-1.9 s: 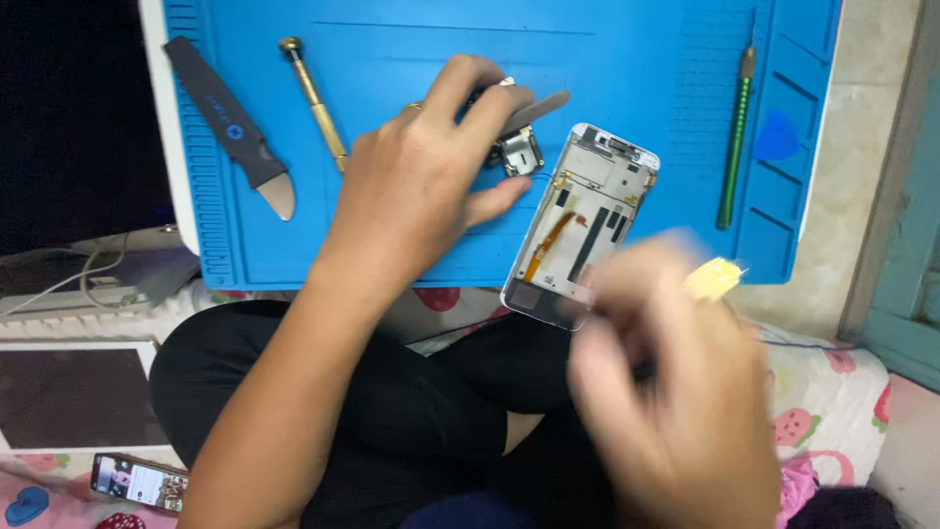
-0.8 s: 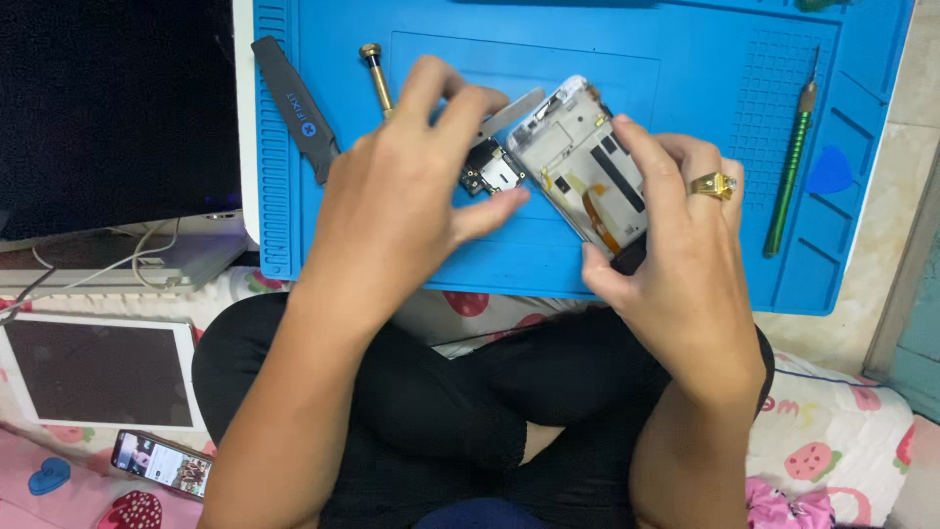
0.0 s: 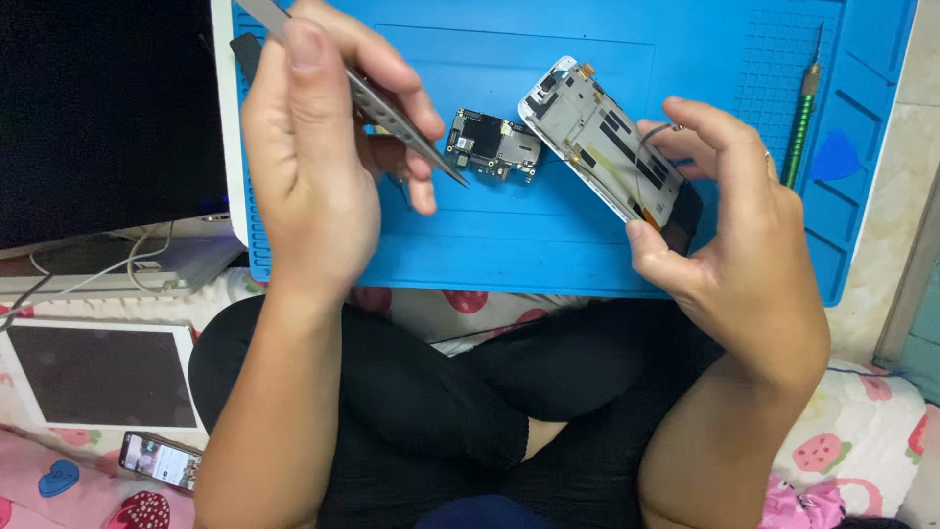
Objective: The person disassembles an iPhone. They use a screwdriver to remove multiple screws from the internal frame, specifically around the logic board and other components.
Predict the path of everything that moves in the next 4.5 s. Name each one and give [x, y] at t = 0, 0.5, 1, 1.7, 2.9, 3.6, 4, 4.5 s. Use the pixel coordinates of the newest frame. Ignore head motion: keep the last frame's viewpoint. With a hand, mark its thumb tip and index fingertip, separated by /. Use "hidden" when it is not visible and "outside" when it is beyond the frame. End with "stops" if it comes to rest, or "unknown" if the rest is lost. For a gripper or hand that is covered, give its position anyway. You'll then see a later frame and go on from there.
white phone screen frame with orange flex cable: [609, 154] [611, 143] [617, 134] [619, 141] [619, 141] [606, 148] stops
silver perforated tweezers: [370, 97] [437, 86] [483, 96] [270, 99] [353, 86] stops
green-handled precision knife: [802, 129] [802, 129] [802, 129] [802, 129] [323, 165] [443, 111] [427, 77] [427, 74]
left hand: [315, 47]/[397, 83] [498, 128]/[444, 84] [528, 135]/[480, 99] [289, 135]/[220, 4] [361, 178]/[435, 187] [549, 138]/[505, 94] [542, 117]/[494, 70] [540, 117]/[492, 73]
right hand: [641, 240]/[673, 116] [634, 219]/[651, 108] [619, 195]/[664, 89] [805, 145]/[838, 121] [575, 253]/[651, 139] [596, 196]/[642, 114] [593, 186]/[636, 116] [590, 186]/[635, 118]

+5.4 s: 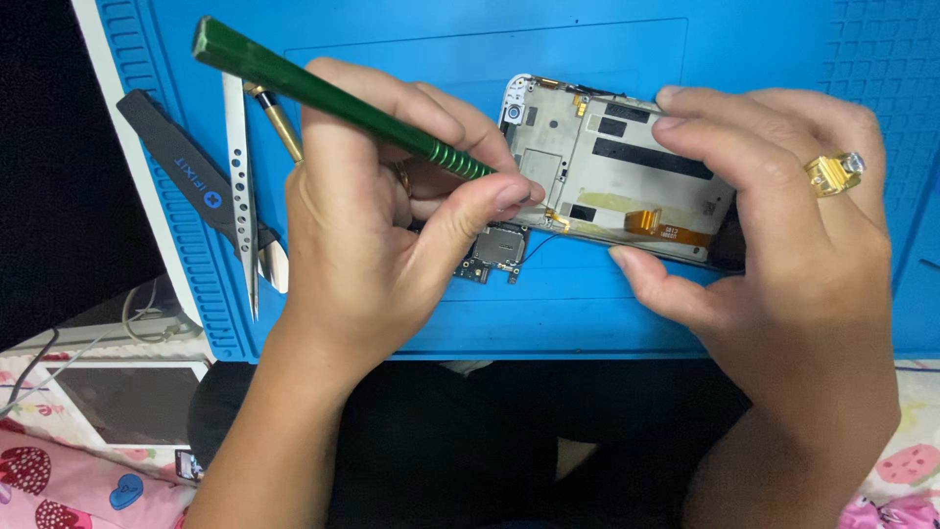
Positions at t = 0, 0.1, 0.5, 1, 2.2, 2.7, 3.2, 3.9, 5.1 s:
white phone screen frame with orange flex cable: [621, 173] [621, 174] [623, 174] [622, 172] [620, 168] [613, 203] [610, 207] [612, 210] [617, 204]
green-handled precision knife: [370, 118] [369, 126] [373, 119] [405, 114] [413, 87] [370, 274] [407, 331] [362, 270] [344, 323]
left hand: [521, 188]/[435, 136] [522, 191]/[436, 139] [521, 183]/[433, 137] [544, 185]/[459, 137] [524, 144]/[437, 91] [546, 233]/[485, 283] [553, 268]/[504, 300] [540, 256]/[461, 244] [514, 275]/[453, 261]
right hand: [604, 225]/[668, 136] [601, 227]/[667, 137] [604, 227]/[669, 137] [602, 229]/[664, 135] [604, 222]/[666, 141] [597, 265]/[667, 173] [592, 272]/[667, 174] [596, 264]/[669, 180] [617, 285]/[650, 168]

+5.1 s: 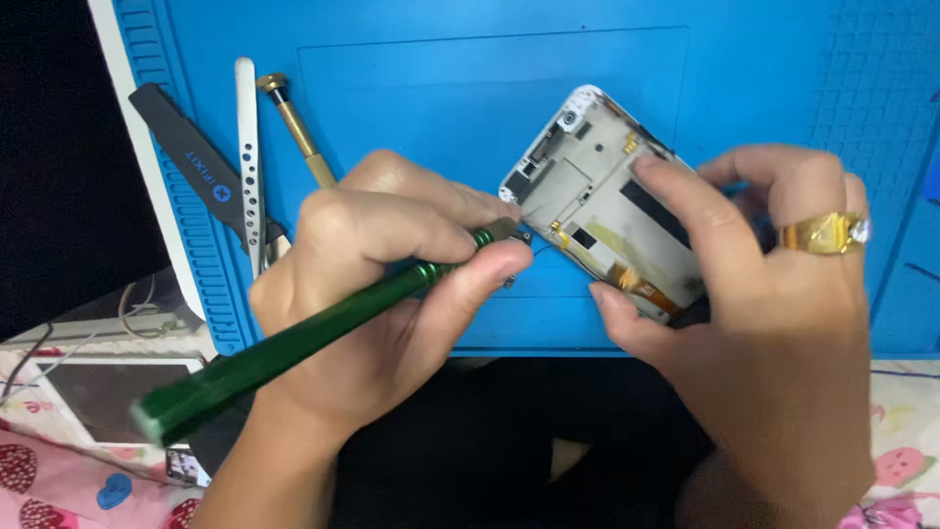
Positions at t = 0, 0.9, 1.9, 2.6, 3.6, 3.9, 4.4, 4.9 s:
white phone screen frame with orange flex cable: [617, 206] [611, 180] [609, 173] [610, 174] [611, 172] [611, 173] [631, 174] [631, 174]
green-handled precision knife: [345, 320] [362, 188] [373, 128] [379, 128] [428, 90] [423, 100] [160, 81] [127, 154]
left hand: [523, 268]/[464, 254] [494, 218]/[436, 176] [489, 198]/[430, 133] [494, 199]/[437, 132] [495, 159]/[456, 104] [496, 174]/[456, 116] [214, 111]/[184, 50] [176, 182]/[89, 114]
right hand: [617, 284]/[650, 171] [603, 245]/[641, 179] [604, 240]/[642, 173] stops

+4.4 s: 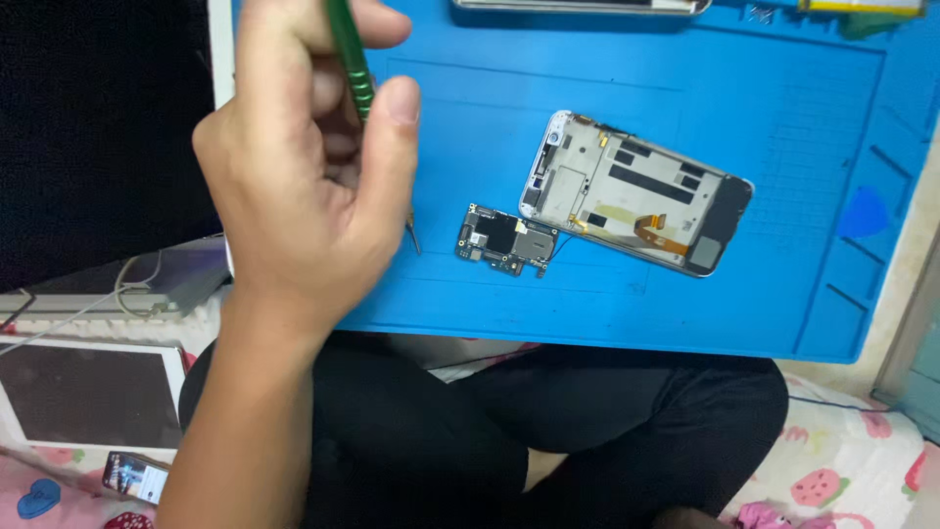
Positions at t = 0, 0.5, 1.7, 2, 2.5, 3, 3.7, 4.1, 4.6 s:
white phone screen frame with orange flex cable: [637, 193] [637, 193] [633, 200] [631, 198] [623, 200] [619, 211] [619, 216] [590, 227] [577, 227]
phone logic board: [507, 240] [507, 240] [507, 240] [507, 240] [515, 250] [528, 229] [662, 118] [657, 122] [691, 131]
green-handled precision knife: [352, 59] [256, 125] [355, 142] stops
gold precision screwdriver: [410, 223] [410, 223] [410, 223] [410, 223] [410, 223] [410, 223] [410, 223] [395, 126] [350, 81]
left hand: [391, 86]/[376, 41] [282, 147]/[245, 78] [373, 171]/[356, 181] [481, 287]/[485, 213] [486, 276]/[500, 235] [505, 224]/[531, 190] [395, 120]/[351, 124] [427, 136]/[385, 142] [436, 90]/[389, 26]

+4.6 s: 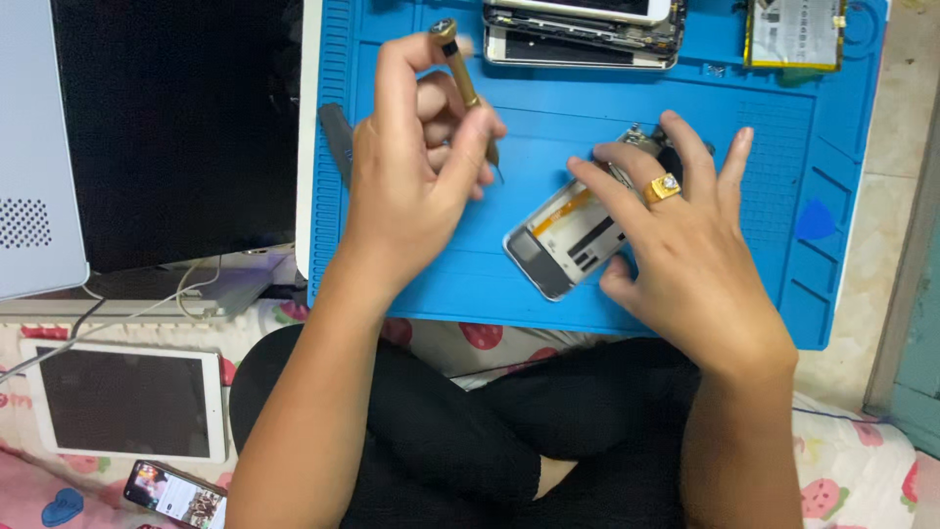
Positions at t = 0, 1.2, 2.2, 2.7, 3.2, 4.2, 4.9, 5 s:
white phone screen frame with orange flex cable: [580, 231] [591, 221] [579, 225] [572, 224] [577, 225] [572, 225] [601, 221] [601, 221]
phone logic board: [664, 150] [712, 205] stops
gold precision screwdriver: [468, 94] [552, 144] [583, 140] [591, 142] [574, 137] [585, 121] [556, 116] [563, 116]
left hand: [483, 115]/[454, 73] [559, 174]/[543, 104] [556, 164]/[566, 111] [561, 161]/[573, 112] [554, 161]/[562, 97] [557, 137]/[551, 45] [539, 137]/[498, 37] [545, 137]/[504, 33]
right hand: [631, 266]/[575, 174] [533, 277]/[570, 177] [532, 278]/[573, 179] [532, 278]/[570, 179] [530, 276]/[572, 181] [538, 275]/[576, 183] [646, 208]/[675, 162] [760, 116]/[806, 86]

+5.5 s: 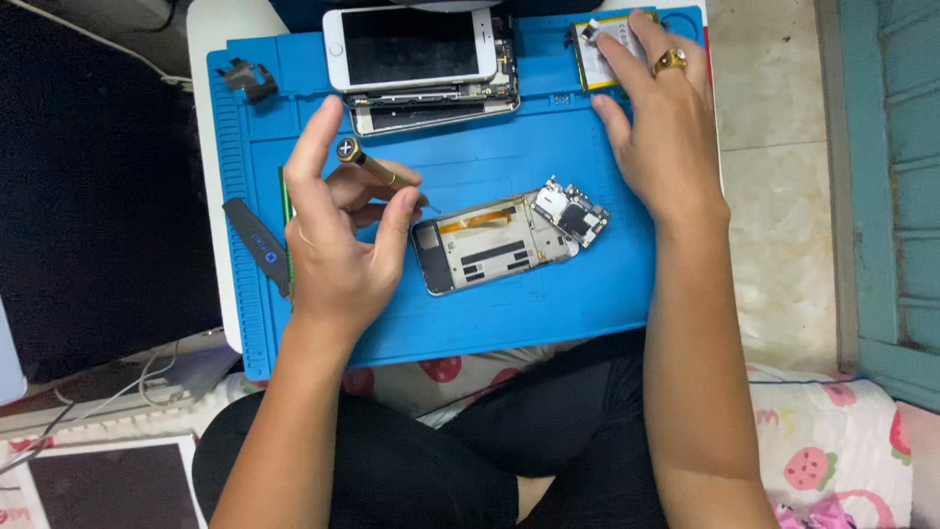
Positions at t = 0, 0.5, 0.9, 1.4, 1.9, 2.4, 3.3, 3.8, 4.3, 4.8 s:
gold precision screwdriver: [385, 173] [556, 39] [612, 17] [434, 58] [379, 185] [380, 180] [398, 195] [395, 191] [389, 185] [376, 165]
left hand: [411, 197]/[333, 119] [573, 89]/[559, 64] [612, 64]/[625, 5] [470, 81]/[455, 61] [408, 211]/[371, 138] [405, 207]/[371, 130] [414, 207]/[410, 155] [399, 205]/[405, 148] [402, 208]/[392, 143] [402, 178]/[374, 131]
right hand: [602, 100]/[606, 42] [610, 73]/[627, 38] [675, 67]/[671, 36] [720, 56]/[711, 43] [477, 257]/[488, 190] [432, 301]/[438, 224] [430, 299]/[435, 223] [432, 298]/[438, 223] [435, 300]/[437, 225] [441, 304]/[441, 225]

